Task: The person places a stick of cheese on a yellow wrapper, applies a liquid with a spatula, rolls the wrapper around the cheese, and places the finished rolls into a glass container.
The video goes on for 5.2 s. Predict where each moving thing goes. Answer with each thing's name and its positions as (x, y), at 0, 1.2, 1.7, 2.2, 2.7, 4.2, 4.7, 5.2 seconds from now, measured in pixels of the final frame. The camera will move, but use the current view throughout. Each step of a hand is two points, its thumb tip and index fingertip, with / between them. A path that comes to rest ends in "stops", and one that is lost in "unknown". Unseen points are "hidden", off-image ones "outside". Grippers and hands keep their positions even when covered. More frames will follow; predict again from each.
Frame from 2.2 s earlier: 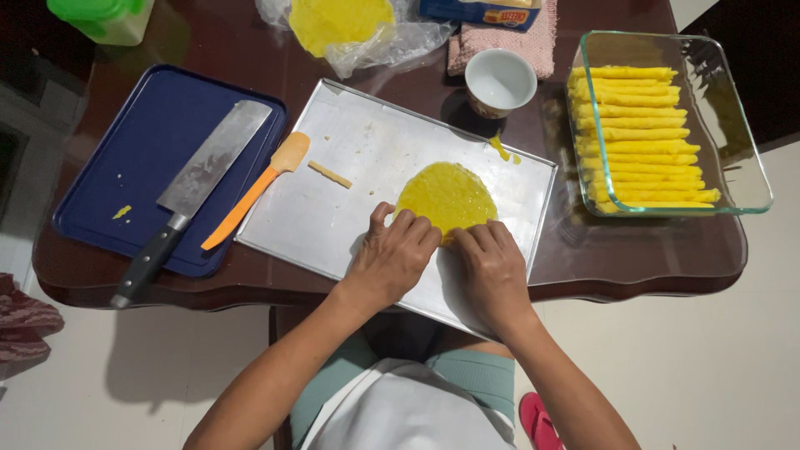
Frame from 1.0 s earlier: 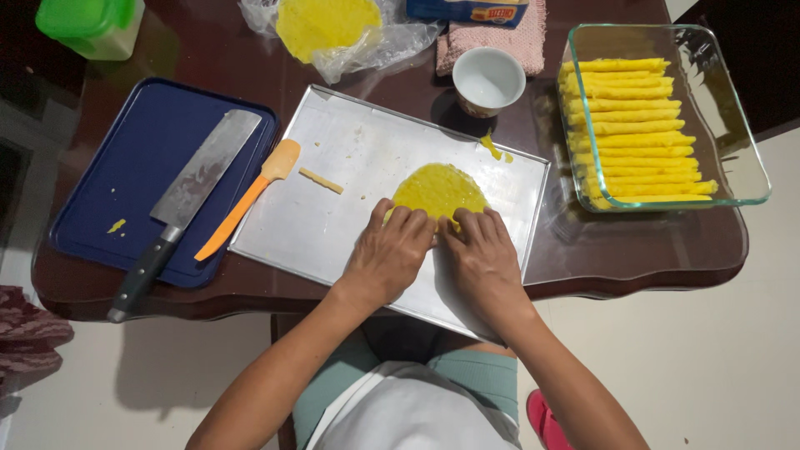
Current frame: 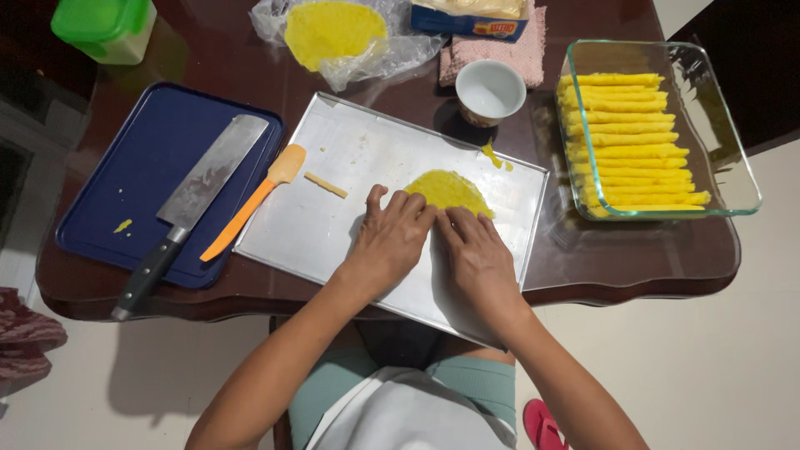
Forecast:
yellow spring roll wrapper: (446, 200) (434, 182) (440, 170) (447, 167) (453, 180) (442, 187) (467, 215) (444, 200)
left hand: (417, 226)/(433, 209) (426, 197)/(428, 161) (429, 179)/(434, 178) (430, 179)/(436, 173) (453, 178)/(453, 171) (456, 179)/(462, 160) (459, 192)/(451, 114) (383, 125)/(401, 98)
right hand: (448, 244)/(441, 209) (432, 192)/(438, 160) (446, 198)/(451, 157) (460, 194)/(455, 140) (491, 161)/(497, 113) (441, 209)/(443, 196) (473, 206)/(458, 149) (444, 205)/(443, 180)

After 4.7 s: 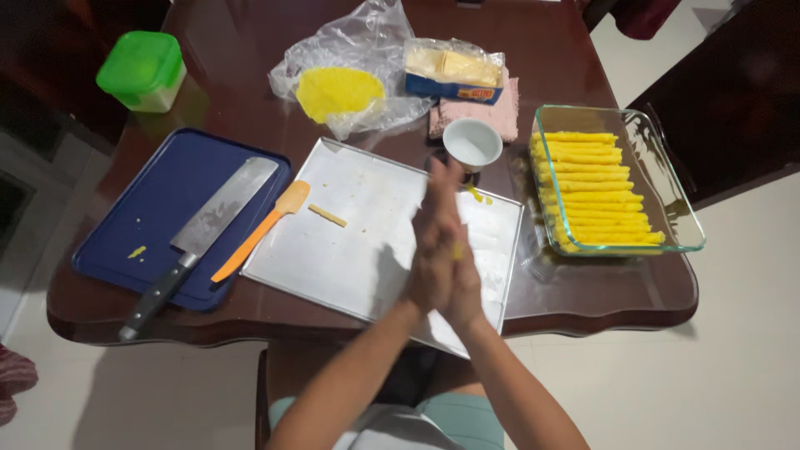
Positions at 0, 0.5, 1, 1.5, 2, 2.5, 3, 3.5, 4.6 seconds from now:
yellow spring roll wrapper: (455, 247) (435, 237) (435, 226) (410, 215) (428, 215) (437, 221) (445, 227) (468, 233) (461, 247)
left hand: (448, 226)/(440, 165) (384, 173)/(398, 152) (442, 231)/(453, 209) (364, 183)/(369, 140) (435, 218)/(432, 203) (463, 219)/(458, 185) (407, 165)/(414, 153) (472, 246)/(461, 218) (467, 244)/(460, 233)
right hand: (460, 240)/(446, 194) (434, 242)/(434, 221) (476, 227)/(473, 200) (421, 250)/(415, 220) (434, 241)/(438, 225) (492, 233)/(457, 199) (442, 241)/(447, 213) (468, 225)/(478, 203) (462, 246)/(469, 236)

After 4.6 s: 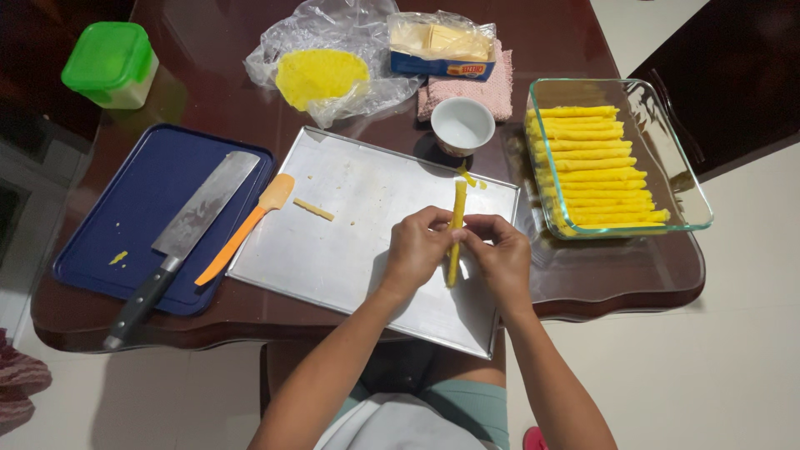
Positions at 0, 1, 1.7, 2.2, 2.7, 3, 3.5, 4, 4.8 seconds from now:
yellow spring roll wrapper: (456, 234) (453, 252) (462, 254) (456, 258) (458, 274) (458, 281) (460, 288) (457, 265) (460, 262)
orange spatula: (246, 228) (246, 228) (257, 215) (421, 73) (433, 93) (430, 109) (429, 104) (399, 196) (407, 194)
left hand: (462, 230)/(455, 219) (438, 239)/(434, 223) (260, 218)/(253, 217) (425, 99)/(421, 99) (430, 109)/(429, 112) (434, 117)/(430, 121) (431, 107)/(424, 116) (392, 208)/(405, 202) (406, 214)/(429, 207)
right hand: (458, 233)/(465, 222) (463, 260)/(457, 245) (469, 263)/(465, 247) (467, 271)/(461, 253) (466, 283)/(464, 268) (462, 291)/(465, 277) (465, 305)/(465, 287) (468, 275)/(465, 255) (468, 271)/(467, 253)

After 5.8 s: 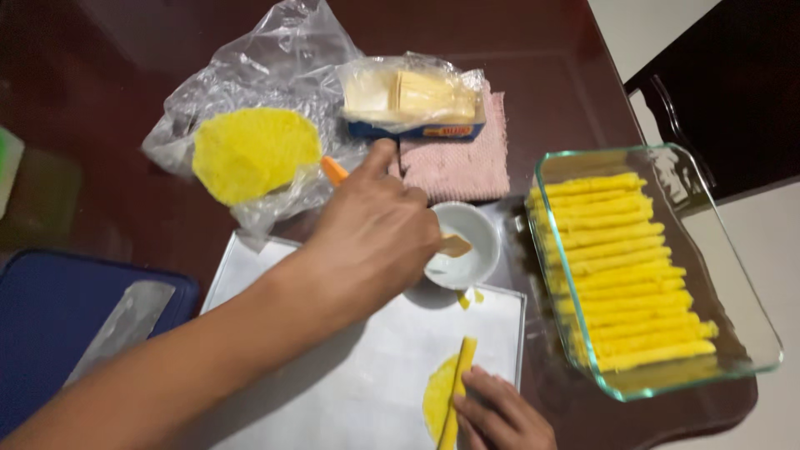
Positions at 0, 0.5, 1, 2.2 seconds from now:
yellow spring roll wrapper: (452, 397) (466, 414) (454, 410) (455, 392)
orange spatula: (398, 210) (403, 208) (402, 241) (351, 379)
left hand: (416, 230)/(407, 236) (424, 221)/(412, 234) (403, 240)/(394, 243) (350, 399)/(390, 376)
right hand: (459, 406)/(461, 391) (474, 428)/(481, 411) (465, 438)/(463, 419) (465, 398)/(464, 381)

